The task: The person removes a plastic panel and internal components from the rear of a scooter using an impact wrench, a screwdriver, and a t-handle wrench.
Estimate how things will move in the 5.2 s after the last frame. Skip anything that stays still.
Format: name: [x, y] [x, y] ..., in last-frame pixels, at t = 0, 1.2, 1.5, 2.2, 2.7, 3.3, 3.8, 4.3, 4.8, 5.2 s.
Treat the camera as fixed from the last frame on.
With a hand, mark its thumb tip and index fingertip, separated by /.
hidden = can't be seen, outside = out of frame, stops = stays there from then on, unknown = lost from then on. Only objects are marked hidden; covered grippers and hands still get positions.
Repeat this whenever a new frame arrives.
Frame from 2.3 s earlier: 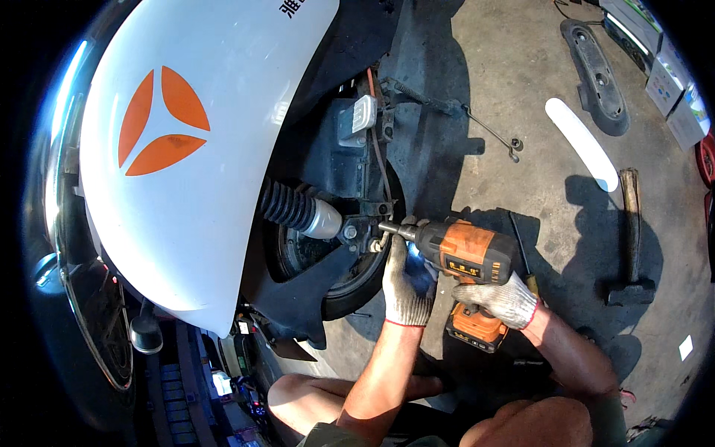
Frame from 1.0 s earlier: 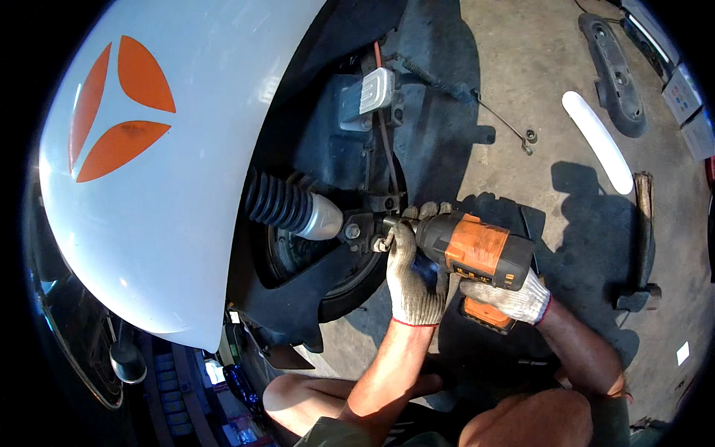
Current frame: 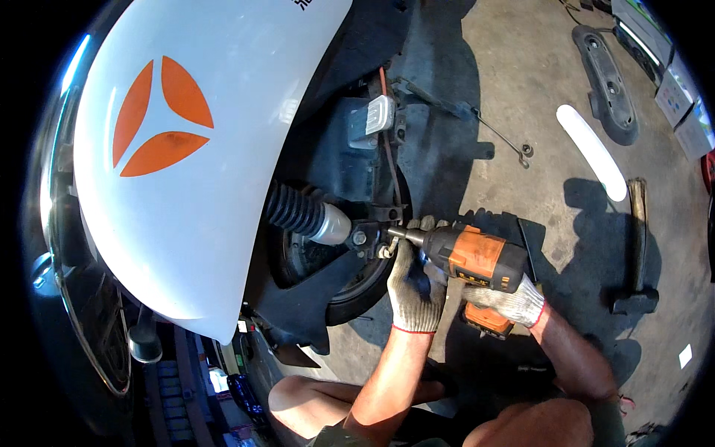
orange and black impact wrench: [476, 259] [525, 273] [523, 272] [564, 269] [594, 269] [503, 168] [474, 146] [477, 144] [474, 137] [472, 134]
left hand: [403, 243]/[417, 225] [383, 233]/[392, 220] [394, 235]/[396, 221] [458, 253]/[465, 249] [553, 200]/[560, 181] [425, 161]/[453, 147] [401, 149]/[423, 138] [431, 151]/[432, 124] [389, 139]/[426, 115] [405, 139]/[430, 111]
right hand: [467, 296]/[463, 263] [505, 303]/[502, 279] [503, 304]/[500, 280] [543, 298]/[541, 277] [571, 297]/[569, 280] [492, 219]/[487, 203] [468, 207]/[460, 194] [467, 202]/[468, 191] [476, 196]/[474, 176] [481, 192]/[483, 180]

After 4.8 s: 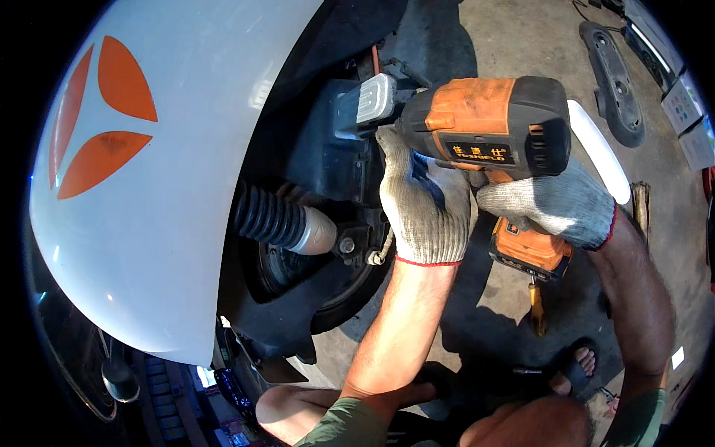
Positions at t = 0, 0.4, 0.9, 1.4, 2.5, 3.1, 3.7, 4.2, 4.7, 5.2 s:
orange and black impact wrench: [486, 132] [484, 128] [493, 141] [555, 141] [495, 87] [490, 89] [502, 82] [489, 116] [600, 261] [622, 293]
silver ribbed footrest: [375, 98] [375, 98] [375, 98] [375, 98] [375, 98] [375, 98] [398, 103] [405, 117] [560, 190] [574, 187]
small silver bolt: hidden hidden hidden [429, 137] [441, 126] [436, 118] [431, 153] hidden hidden hidden
left hand: [386, 131]/[430, 103] [405, 130]/[436, 99] [384, 131]/[400, 112] [424, 144]/[436, 126] [399, 111]/[424, 91] [455, 118]/[440, 109] [388, 131]/[409, 119] [364, 116]/[389, 113] [549, 185]/[559, 196] [568, 187]/[558, 186]
right hand: [487, 202]/[482, 177] [493, 197]/[492, 181] [503, 204]/[495, 173] [539, 205]/[532, 185] [498, 152]/[483, 150] [513, 142]/[497, 127] [513, 146]/[507, 139] [491, 186]/[481, 162] [576, 280]/[574, 262] [595, 307]/[588, 304]

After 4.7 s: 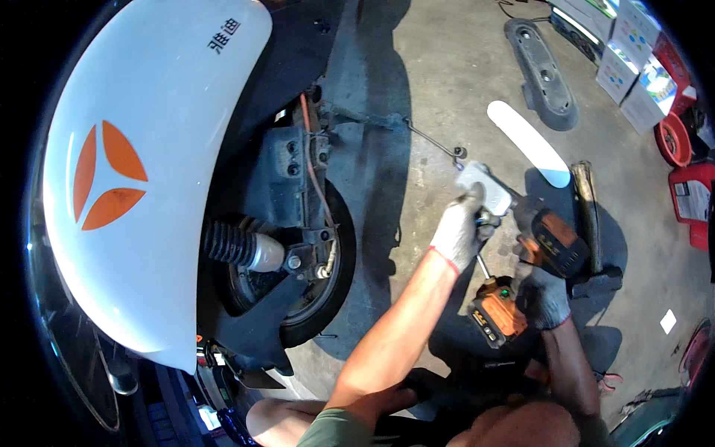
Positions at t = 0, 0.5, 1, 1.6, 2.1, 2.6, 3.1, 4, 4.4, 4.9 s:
orange and black impact wrench: [547, 246] [579, 272] [462, 291] [398, 305] [387, 309] [393, 309] [399, 308] [406, 301] [385, 308] [391, 305]
silver ribbed footrest: [485, 188] [511, 182] stops
left hand: [478, 185]/[491, 194] [505, 183]/[499, 184] [369, 268]/[398, 250] [289, 308]/[301, 293] [289, 306]/[296, 290] [292, 305]/[299, 287] [291, 303]/[295, 286] [296, 297]/[300, 280] [287, 302]/[299, 284] [289, 302]/[293, 284]
right hand: [524, 268]/[521, 253] [551, 291]/[545, 289] [449, 332]/[446, 308] [398, 345]/[386, 318] [397, 340]/[385, 322] [401, 346]/[381, 325] [406, 343]/[387, 323] [414, 338]/[398, 319] [393, 336]/[378, 316] [395, 337]/[387, 317]

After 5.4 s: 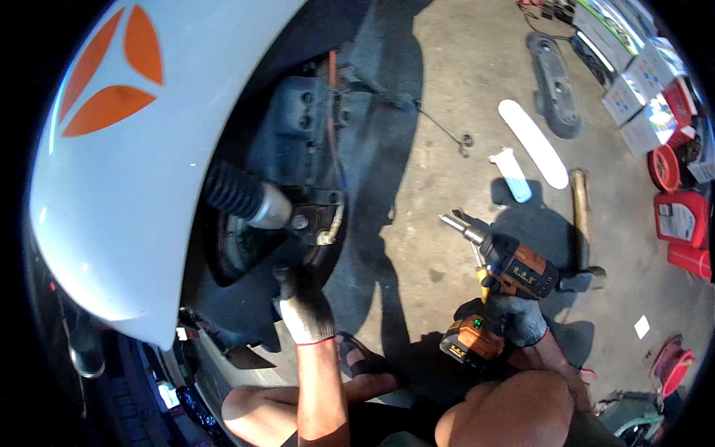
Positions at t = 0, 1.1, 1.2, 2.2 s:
orange and black impact wrench: [514, 272] [561, 290] [566, 292] [616, 276]
left hand: [280, 269]/[308, 249] [272, 269]/[288, 252] stops
right hand: [497, 305]/[487, 286] [548, 308]/[540, 297] [550, 308]/[541, 298] [604, 289]/[597, 278]

